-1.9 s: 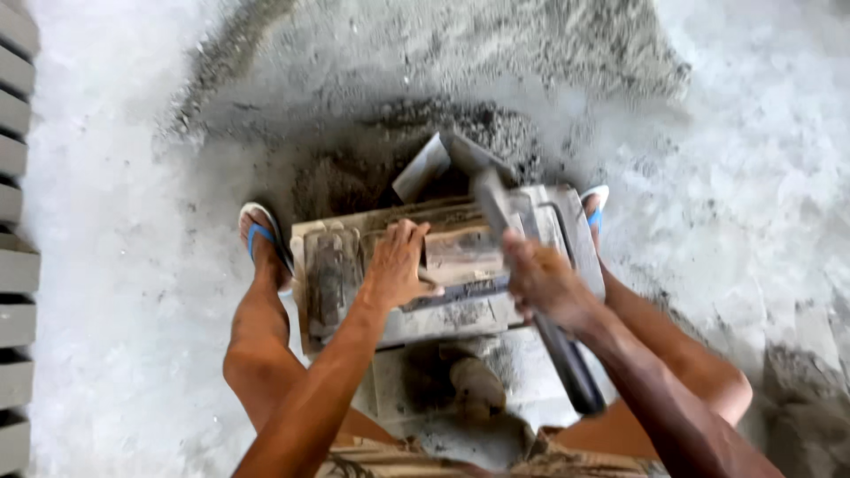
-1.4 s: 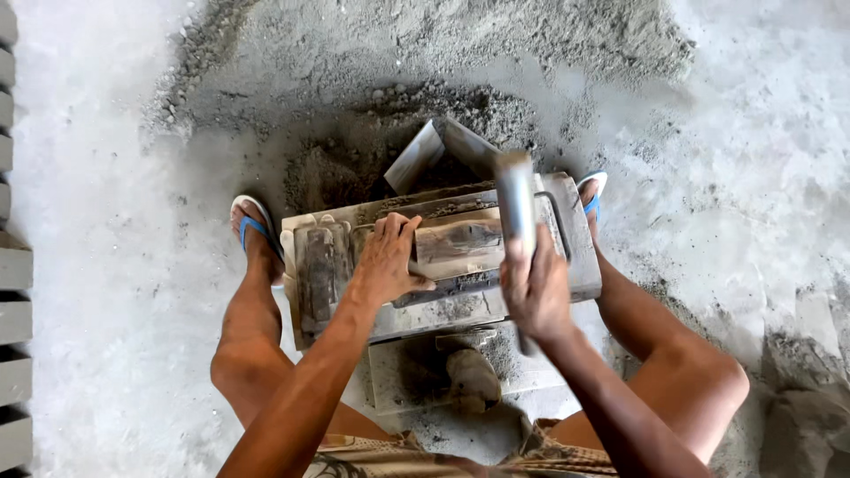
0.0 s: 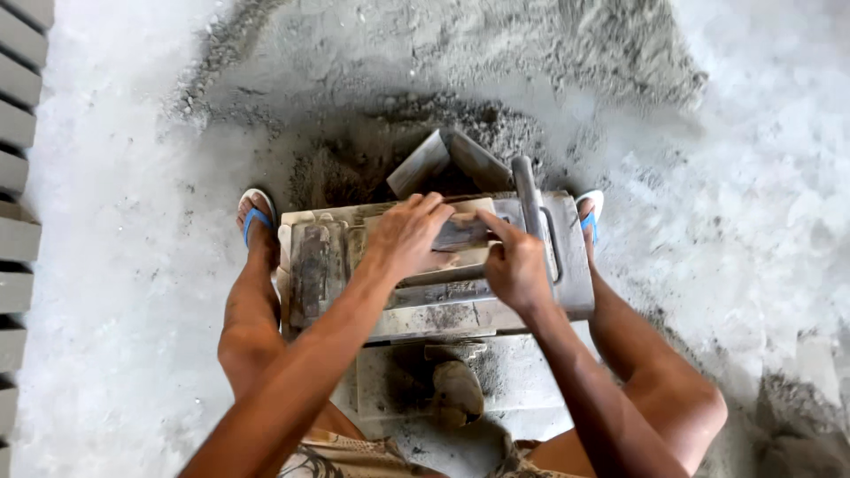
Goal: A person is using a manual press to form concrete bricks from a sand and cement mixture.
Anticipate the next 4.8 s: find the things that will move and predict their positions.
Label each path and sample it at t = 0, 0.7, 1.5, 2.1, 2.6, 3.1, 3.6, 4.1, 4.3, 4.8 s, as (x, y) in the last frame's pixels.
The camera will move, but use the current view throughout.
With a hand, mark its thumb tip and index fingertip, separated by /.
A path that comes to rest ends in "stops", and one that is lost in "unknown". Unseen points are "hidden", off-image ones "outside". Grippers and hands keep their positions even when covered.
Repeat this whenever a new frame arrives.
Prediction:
wooden tamping block: (452, 232) (211, 432) (278, 398) stops
flat metal scoop: hidden hidden hidden (710, 437) outside outside (835, 429) (491, 272) (569, 270) (420, 274)
left hand: (449, 256)/(443, 217) (235, 431)/(206, 416) (436, 294)/(402, 258) (748, 284)/(745, 246) (757, 460)/(771, 450) (780, 451)/(758, 436) (820, 346)/(812, 320) (421, 248)/(422, 221) (420, 251)/(418, 223) (351, 248)/(357, 215)
right hand: (493, 247)/(467, 208) (219, 431)/(198, 404) (457, 216)/(465, 182) (763, 427)/(797, 415) outside (648, 467)/(638, 472) (794, 443)/(807, 462) (493, 299)/(504, 301) (538, 286)/(555, 286) (429, 270)/(457, 233)

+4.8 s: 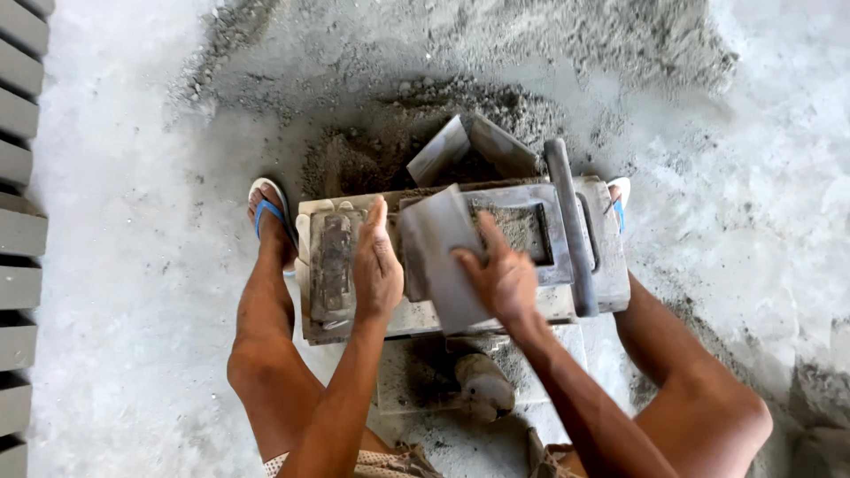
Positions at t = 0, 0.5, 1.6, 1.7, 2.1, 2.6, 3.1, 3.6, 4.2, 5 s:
flat metal scoop: (445, 259) (532, 250) (570, 233) (527, 257) (553, 248) (538, 214) (563, 237) (439, 230) outside (762, 436)
left hand: (377, 232)/(382, 197) (450, 226)/(449, 196) (439, 235)/(442, 203) (439, 234)/(443, 203) (444, 228)/(448, 198) (447, 229)/(449, 201) (446, 234)/(439, 203) (389, 190)/(417, 157) outside (763, 296)/(759, 290)
right hand: (456, 254)/(485, 216) (546, 238)/(589, 211) (556, 245)/(585, 247) (536, 255)/(567, 255) (562, 241)/(596, 217) (567, 207)/(584, 198) (574, 251)/(581, 231) (459, 252)/(460, 241) outside (767, 315)/(768, 313)

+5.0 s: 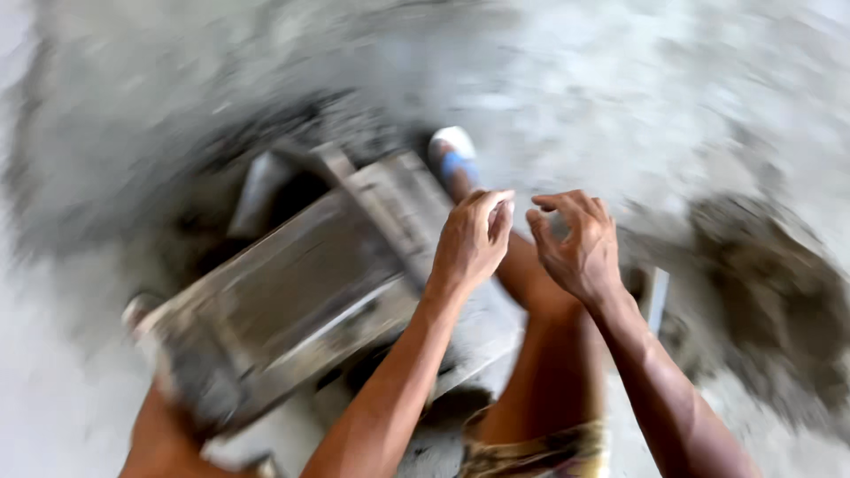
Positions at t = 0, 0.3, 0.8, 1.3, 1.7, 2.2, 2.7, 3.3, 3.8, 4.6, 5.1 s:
metal pipe: (372, 219) (372, 219) (372, 219) (372, 225) (373, 223) (399, 269) (296, 287) (296, 284) (335, 317) (358, 314) (427, 220)
metal brick mold with handles: (305, 279) (305, 279) (305, 279) (305, 279) (305, 279) (305, 279) (305, 279) (305, 279) (305, 279) (305, 279) (332, 289)
dark press lid with grip: (202, 372) (202, 372) (190, 364) (300, 281) (311, 276) (305, 271) (288, 284) (286, 277) (292, 284) (287, 289) (287, 289)
left hand: (503, 206)/(508, 197) (202, 298)/(209, 287) (183, 355)/(155, 377) (297, 300)/(270, 276) (321, 292)/(298, 267) (331, 282)/(297, 262) (305, 311)/(252, 264) (297, 320)/(249, 268) (300, 322)/(253, 269) (270, 307)/(219, 271) (204, 303)/(223, 327)
right hand: (526, 216)/(532, 211) (242, 311)/(227, 301) (272, 304)/(261, 288) (391, 240)/(403, 247) (399, 233)/(410, 233) (412, 266)/(417, 241) (269, 293)/(294, 295) (260, 297)/(296, 301) (292, 293)/(324, 321) (325, 267)/(346, 307) (416, 217)/(432, 206)

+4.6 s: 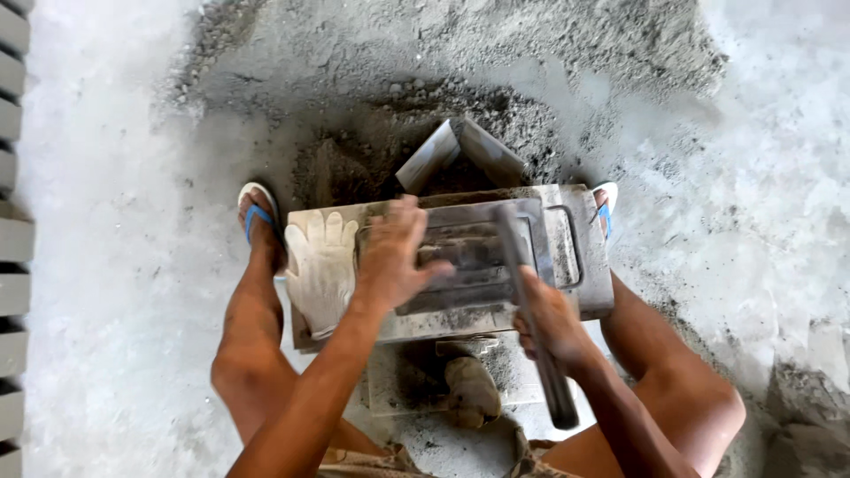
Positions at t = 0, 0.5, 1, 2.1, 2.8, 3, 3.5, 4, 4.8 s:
metal pipe: (534, 316) (582, 256) (578, 250) stops
metal brick mold with handles: (467, 258) (465, 267) (470, 322) (484, 420) (459, 362) stops
dark press lid with grip: (465, 256) (465, 256) (474, 318) (484, 425) (486, 429) (486, 429) (484, 436) (341, 269) (321, 271)
left hand: (442, 264)/(413, 210) (367, 225)/(362, 251) (368, 296)/(366, 306) (378, 374)/(379, 399) (395, 364)/(400, 374) (472, 430)/(468, 401) (479, 453)/(487, 409) (361, 295)/(330, 281) (368, 356)/(397, 348)
right hand: (529, 261)/(517, 302) (574, 249)/(590, 247) (547, 229)/(538, 224) (587, 368)/(565, 380) (557, 366)/(550, 357) (520, 429)/(513, 406) (511, 445)/(494, 421) (362, 278)/(345, 264) (566, 339)/(548, 348)

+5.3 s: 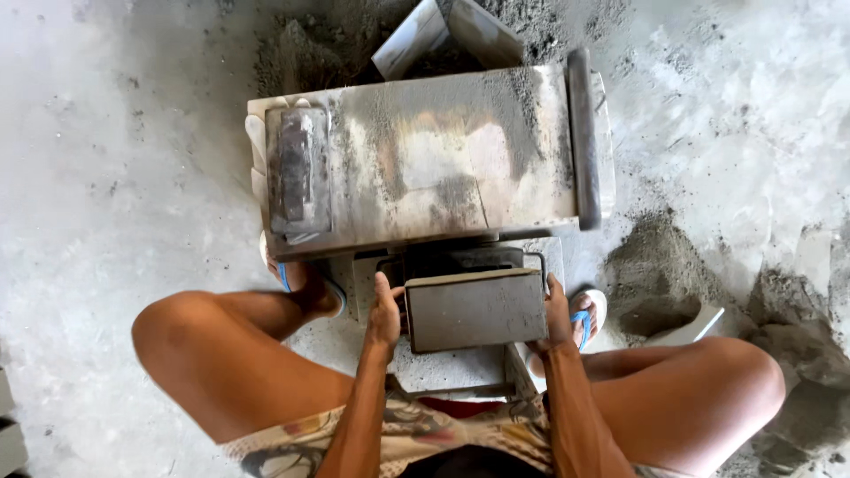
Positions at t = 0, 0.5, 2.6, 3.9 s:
fresh concrete brick on board: (475, 311) (395, 132) outside outside
left hand: (376, 269)/(409, 284) (123, 168)/(260, 193) outside outside
right hand: (551, 278)/(524, 281) (528, 10)/(498, 45) outside outside

